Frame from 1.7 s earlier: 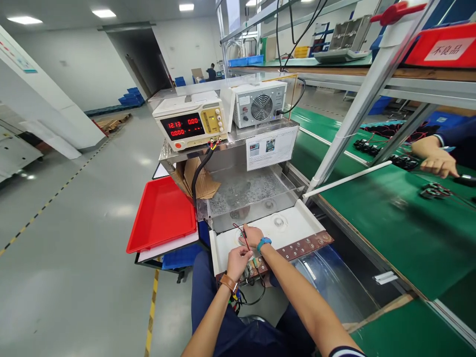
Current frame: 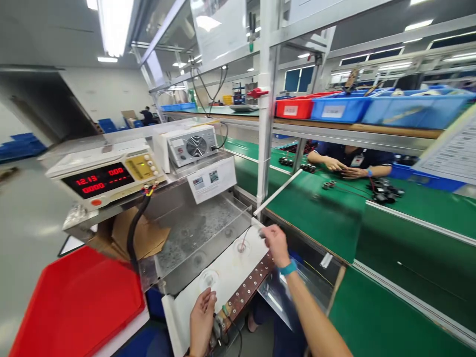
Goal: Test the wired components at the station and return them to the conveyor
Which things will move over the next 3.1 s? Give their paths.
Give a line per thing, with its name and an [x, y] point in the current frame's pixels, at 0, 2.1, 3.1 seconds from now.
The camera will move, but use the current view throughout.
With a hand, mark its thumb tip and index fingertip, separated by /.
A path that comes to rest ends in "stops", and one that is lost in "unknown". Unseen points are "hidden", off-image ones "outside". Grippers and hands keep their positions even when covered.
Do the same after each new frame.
small component with red and black wires: [242, 247] [312, 198] [312, 198]
small component with red and black wires: hidden [386, 251] [201, 285]
left hand: [214, 294]/[211, 288] [223, 285]/[220, 277] outside
right hand: [262, 228]/[264, 234] [379, 255]/[383, 243] [200, 293]/[207, 276]

